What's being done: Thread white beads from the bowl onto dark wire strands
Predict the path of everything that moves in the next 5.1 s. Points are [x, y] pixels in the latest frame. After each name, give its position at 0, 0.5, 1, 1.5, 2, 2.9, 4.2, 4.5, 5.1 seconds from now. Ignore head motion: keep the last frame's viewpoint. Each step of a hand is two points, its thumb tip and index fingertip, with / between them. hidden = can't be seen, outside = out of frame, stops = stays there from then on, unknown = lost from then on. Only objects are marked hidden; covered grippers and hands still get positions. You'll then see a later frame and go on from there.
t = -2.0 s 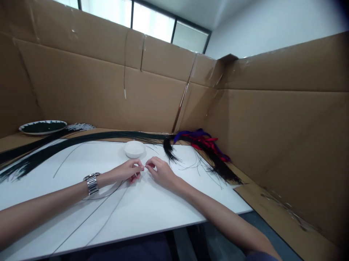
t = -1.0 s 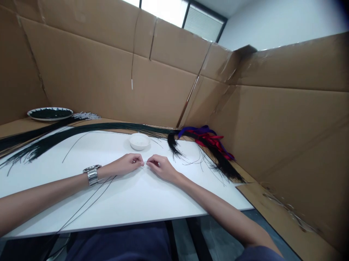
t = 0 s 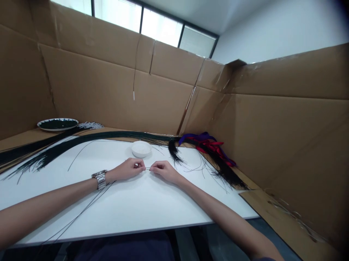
thin dark wire strand: [92, 202] [93, 196] [95, 194] [93, 193] [88, 200] stops
small white bead: hidden hidden hidden hidden [143, 170] [151, 165] [149, 167] stops
left hand: [146, 167]/[143, 171] [139, 162]/[137, 166] [140, 164]/[138, 168] [140, 163]/[139, 167] [140, 170]/[140, 173] [139, 169]/[137, 171] stops
right hand: [151, 168]/[150, 171] [156, 144]/[154, 146] [144, 148]/[141, 150] [146, 163]/[145, 163] [146, 173]/[143, 174] [153, 166]/[153, 166] [150, 168]/[149, 166] stops

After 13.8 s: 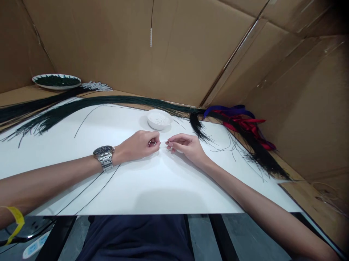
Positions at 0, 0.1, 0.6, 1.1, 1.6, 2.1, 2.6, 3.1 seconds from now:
left hand: [157, 144]/[155, 147] [157, 145]/[155, 147] [157, 145]/[155, 147] [156, 144]/[156, 147] [157, 148]/[156, 152] [158, 149]/[157, 152] [163, 150]/[162, 147] [159, 148]/[161, 151]
right hand: [169, 143]/[168, 142] [169, 144]/[168, 142] [169, 143]/[169, 142] [170, 144]/[168, 142] [168, 145]/[167, 144] [165, 149]/[162, 145] [169, 147]/[165, 150] [168, 149]/[164, 151]

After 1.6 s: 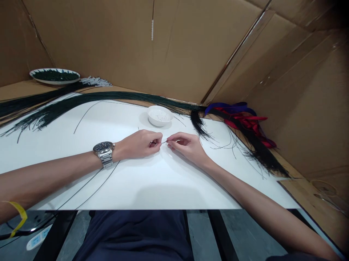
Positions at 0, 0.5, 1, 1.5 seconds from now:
left hand: [158, 145]/[156, 148] [159, 146]/[157, 149] [163, 146]/[162, 144] [160, 145]/[162, 148]
right hand: [169, 142]/[167, 141] [166, 146]/[162, 142] [169, 144]/[166, 146] [168, 145]/[164, 148]

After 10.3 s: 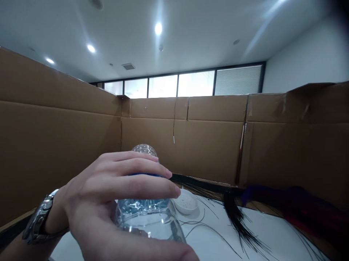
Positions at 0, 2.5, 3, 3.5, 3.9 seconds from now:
thin dark wire strand: [199, 223] [199, 223] [199, 223] [199, 223] [172, 248]
clear water bottle with blue label: [146, 203] outside outside outside outside

